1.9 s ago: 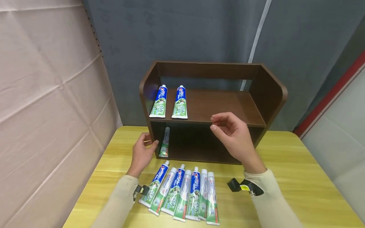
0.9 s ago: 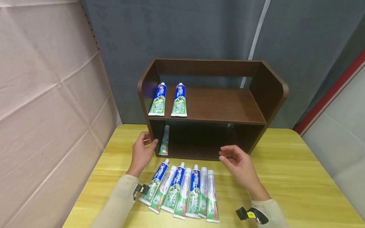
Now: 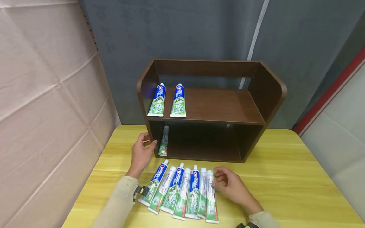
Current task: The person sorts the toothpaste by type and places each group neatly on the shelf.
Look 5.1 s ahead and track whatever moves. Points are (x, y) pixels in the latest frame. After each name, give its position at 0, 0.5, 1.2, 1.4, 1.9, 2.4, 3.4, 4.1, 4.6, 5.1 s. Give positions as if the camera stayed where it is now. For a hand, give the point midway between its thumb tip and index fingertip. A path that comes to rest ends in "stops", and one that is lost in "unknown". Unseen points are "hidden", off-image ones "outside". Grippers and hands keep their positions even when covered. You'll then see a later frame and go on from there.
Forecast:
white and green toothpaste tube: (211, 197) (211, 197) (212, 197) (212, 196) (211, 194) (210, 189) (200, 176) (192, 166) (185, 154) (183, 148)
right hand: (213, 179) (211, 185) (210, 186) (211, 186) (210, 185) (207, 189) (198, 175) (191, 164) (184, 153) (181, 147)

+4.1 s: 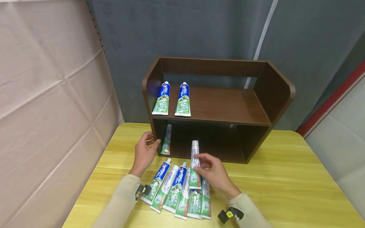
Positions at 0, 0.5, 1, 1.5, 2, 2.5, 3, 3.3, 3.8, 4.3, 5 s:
white and green toothpaste tube: (195, 165) (189, 154) (186, 147) (183, 143) stops
right hand: (194, 164) (188, 153) (184, 146) (181, 142) (180, 139) (179, 139) (181, 142) (182, 142) (187, 142) (191, 145) (200, 155)

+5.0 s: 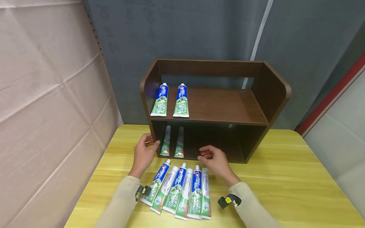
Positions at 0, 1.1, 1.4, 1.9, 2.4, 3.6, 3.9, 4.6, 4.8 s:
white and green toothpaste tube: (205, 194) (205, 194) (205, 194) (207, 192) (207, 193) (208, 186) (207, 181) (203, 171) (201, 168)
right hand: (199, 155) (207, 176) (205, 182) (206, 183) (207, 182) (205, 188) (204, 183) (201, 172) (201, 169)

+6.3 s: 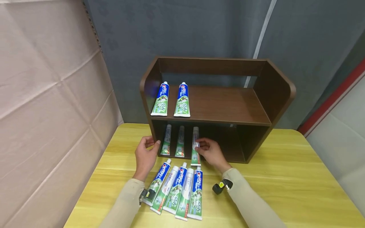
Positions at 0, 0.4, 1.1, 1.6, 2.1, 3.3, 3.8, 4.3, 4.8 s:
right hand: (195, 146) (194, 141) (194, 140) (194, 141) (196, 143) (198, 163) (198, 173) (198, 180) (197, 181)

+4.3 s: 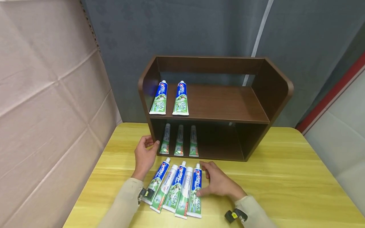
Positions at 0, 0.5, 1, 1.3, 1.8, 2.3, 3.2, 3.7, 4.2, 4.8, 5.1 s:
blue and green Crest toothpaste tube: (196, 191) (196, 191) (196, 191) (197, 191) (195, 191) (197, 194) (203, 183) (205, 177) (205, 169) (207, 158) (207, 151)
right hand: (197, 178) (196, 180) (196, 180) (197, 181) (194, 186) (194, 196) (202, 183) (205, 176) (205, 169) (207, 159) (208, 152)

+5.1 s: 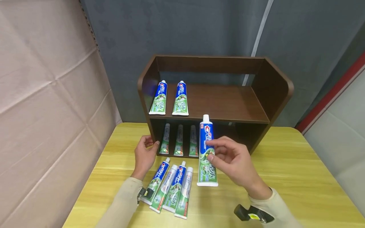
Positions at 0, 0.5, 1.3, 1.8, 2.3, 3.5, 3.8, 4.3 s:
blue and green Crest toothpaste tube: (207, 151) (211, 135) (208, 105) (204, 94) (202, 96) (202, 99) stops
right hand: (208, 152) (212, 136) (209, 103) (204, 91) (202, 93) (205, 95) (206, 100) (208, 115)

